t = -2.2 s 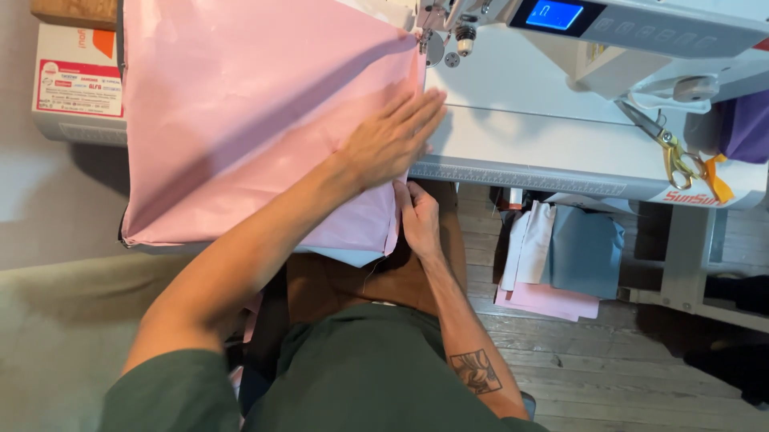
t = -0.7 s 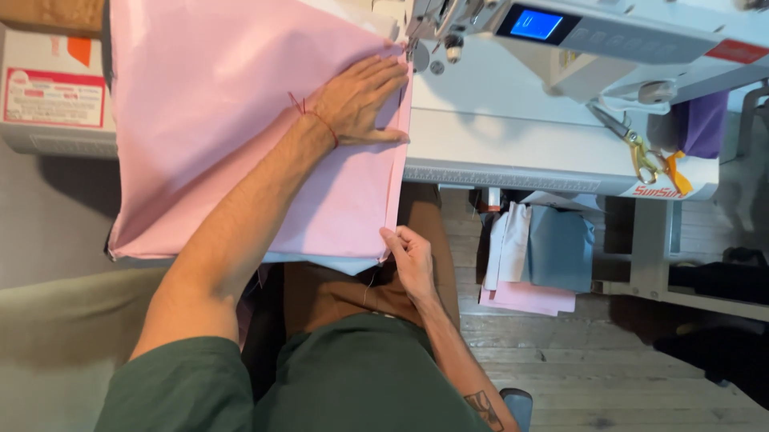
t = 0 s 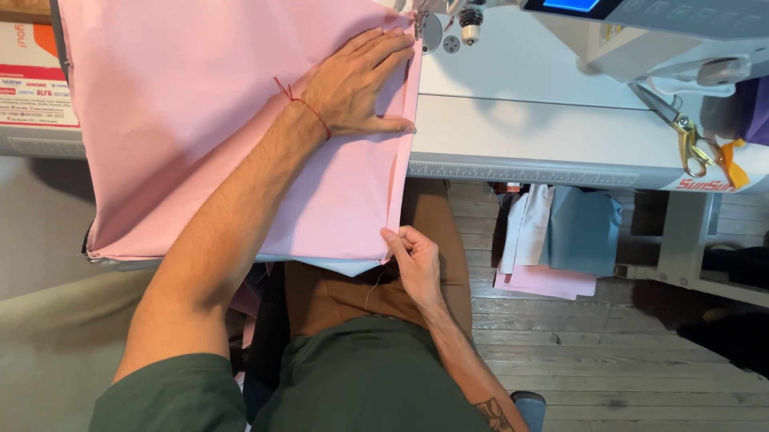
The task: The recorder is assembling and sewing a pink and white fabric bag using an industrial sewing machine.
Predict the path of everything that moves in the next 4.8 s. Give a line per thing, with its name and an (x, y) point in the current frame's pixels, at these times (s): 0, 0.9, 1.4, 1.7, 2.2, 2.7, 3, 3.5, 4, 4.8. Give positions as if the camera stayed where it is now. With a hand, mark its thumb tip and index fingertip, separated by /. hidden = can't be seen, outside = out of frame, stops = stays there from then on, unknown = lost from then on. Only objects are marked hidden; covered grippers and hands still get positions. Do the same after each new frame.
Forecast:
pink and white fabric bag: (240, 130) (240, 124) (235, 124) (237, 118) (237, 96) (234, 64) (234, 46) (236, 33) (222, 10) outside
left hand: (411, 129)/(407, 46) (409, 114)/(404, 25) unknown
right hand: (387, 234)/(381, 243) (386, 225)/(381, 230) (391, 217)/(387, 221) (394, 210)/(391, 213) (397, 196)/(392, 200) (395, 187)/(391, 195) (392, 185)/(407, 176) (390, 190)/(392, 180) (391, 179)/(393, 157) (401, 156)/(405, 127)

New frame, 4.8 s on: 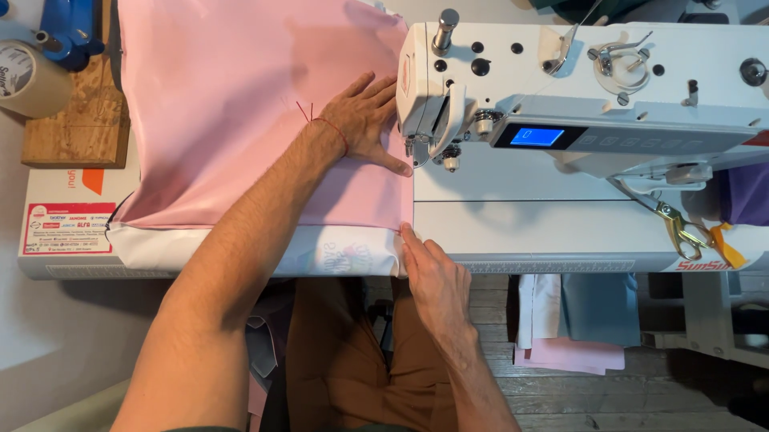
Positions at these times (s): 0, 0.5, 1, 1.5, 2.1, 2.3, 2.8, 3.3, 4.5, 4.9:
pink and white fabric bag: (262, 132) (263, 122) (268, 118) (268, 101) (281, 114) (281, 111) (303, 150) (256, 158) (266, 108) (282, 116)
left hand: (404, 181)/(408, 87) (404, 199)/(409, 110) (401, 183)/(414, 93) (400, 164)/(425, 82) (206, 207)/(138, 167) (190, 187)/(171, 178) (194, 89)/(166, 80) (169, 185)/(108, 198) unknown
right hand: (406, 250)/(407, 224) (409, 241)/(409, 214) (407, 224)/(406, 194) (407, 200)/(407, 173) (414, 242)/(446, 189) (407, 237)/(452, 185) (409, 243)/(423, 209) (433, 233)/(448, 224) (424, 227)/(437, 205) (379, 265)/(396, 235)

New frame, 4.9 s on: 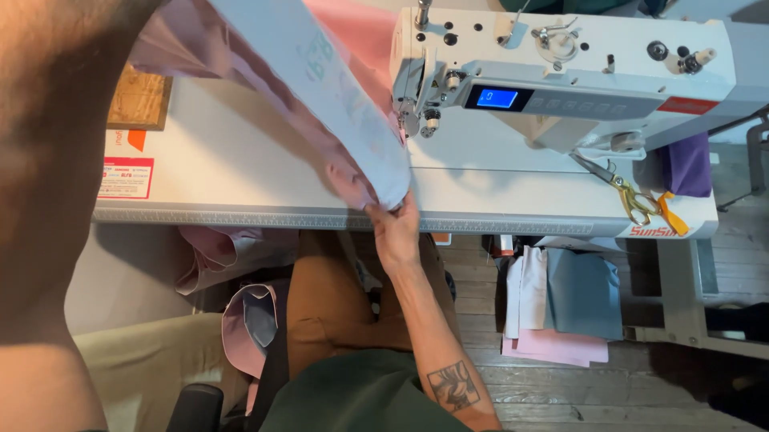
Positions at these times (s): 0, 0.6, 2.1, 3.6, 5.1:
pink and white fabric bag: (294, 72) (289, 134) (253, 140) (256, 135) (260, 127)
right hand: (371, 209)/(386, 184) (374, 233)/(378, 204) (390, 165)/(397, 157) (408, 151)/(410, 148) (402, 156)/(407, 156)

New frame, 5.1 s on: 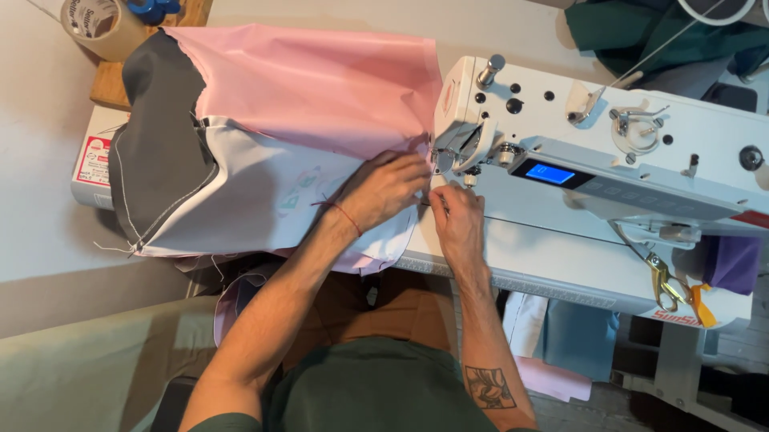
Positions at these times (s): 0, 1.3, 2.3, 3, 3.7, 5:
pink and white fabric bag: (279, 144) (281, 157) (272, 155) (277, 158) (287, 151) (298, 119)
gold-handled scissors: hidden (646, 265) (463, 220) (559, 210) stops
left hand: (417, 199)/(423, 179) (446, 197)/(435, 193) (458, 198)/(448, 191) (435, 198)/(428, 198) (404, 202)/(426, 134) (413, 186)/(443, 106)
right hand: (428, 197)/(434, 197) (661, 293)/(667, 278) (473, 248)/(482, 217) (480, 257)/(489, 239) (400, 279)/(406, 247) (391, 265)/(414, 221)

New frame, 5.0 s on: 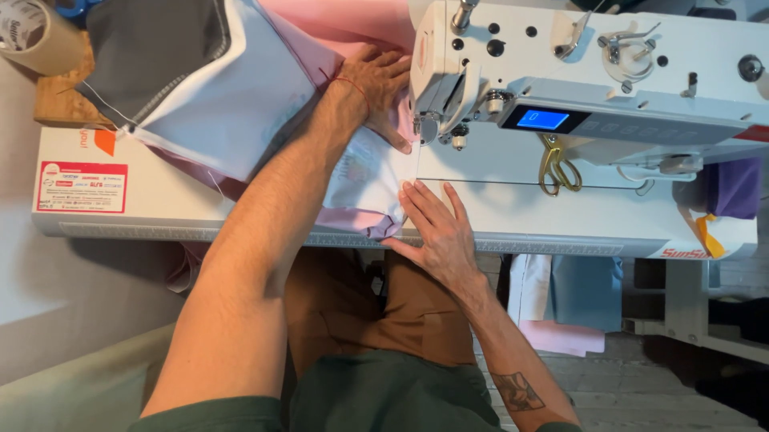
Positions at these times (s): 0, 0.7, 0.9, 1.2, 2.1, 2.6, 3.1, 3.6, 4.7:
left hand: (398, 158)/(417, 69) (412, 164)/(416, 104) (413, 167)/(414, 101) (408, 167)/(416, 104) (407, 167)/(413, 101) (403, 160)/(406, 104) (408, 169)/(405, 102) (409, 169)/(409, 100) (408, 166)/(410, 98)
right hand: (386, 243)/(403, 193) (382, 241)/(403, 192) (382, 241)/(403, 191) (407, 197)/(415, 163) (389, 188)/(411, 159) (384, 188)/(405, 166) (391, 217)/(400, 186) (411, 227)/(422, 194) (475, 202)/(491, 182)

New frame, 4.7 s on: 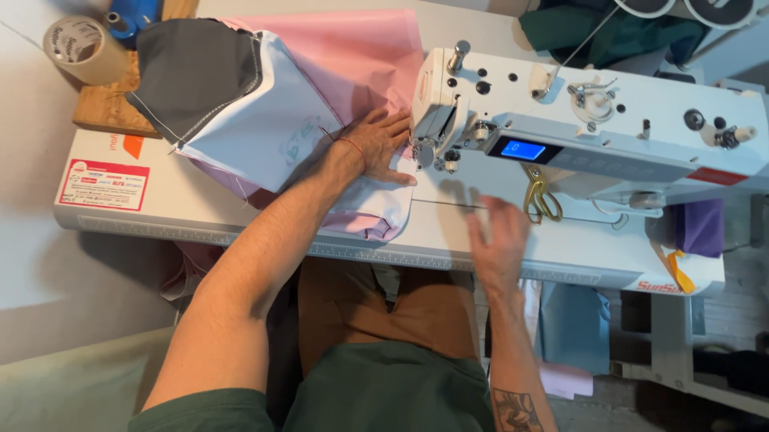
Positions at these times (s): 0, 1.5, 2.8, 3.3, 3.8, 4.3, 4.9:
right hand: (470, 217)/(484, 199) (463, 222)/(475, 198) (570, 222)/(586, 204) (565, 220)/(596, 200) outside outside outside

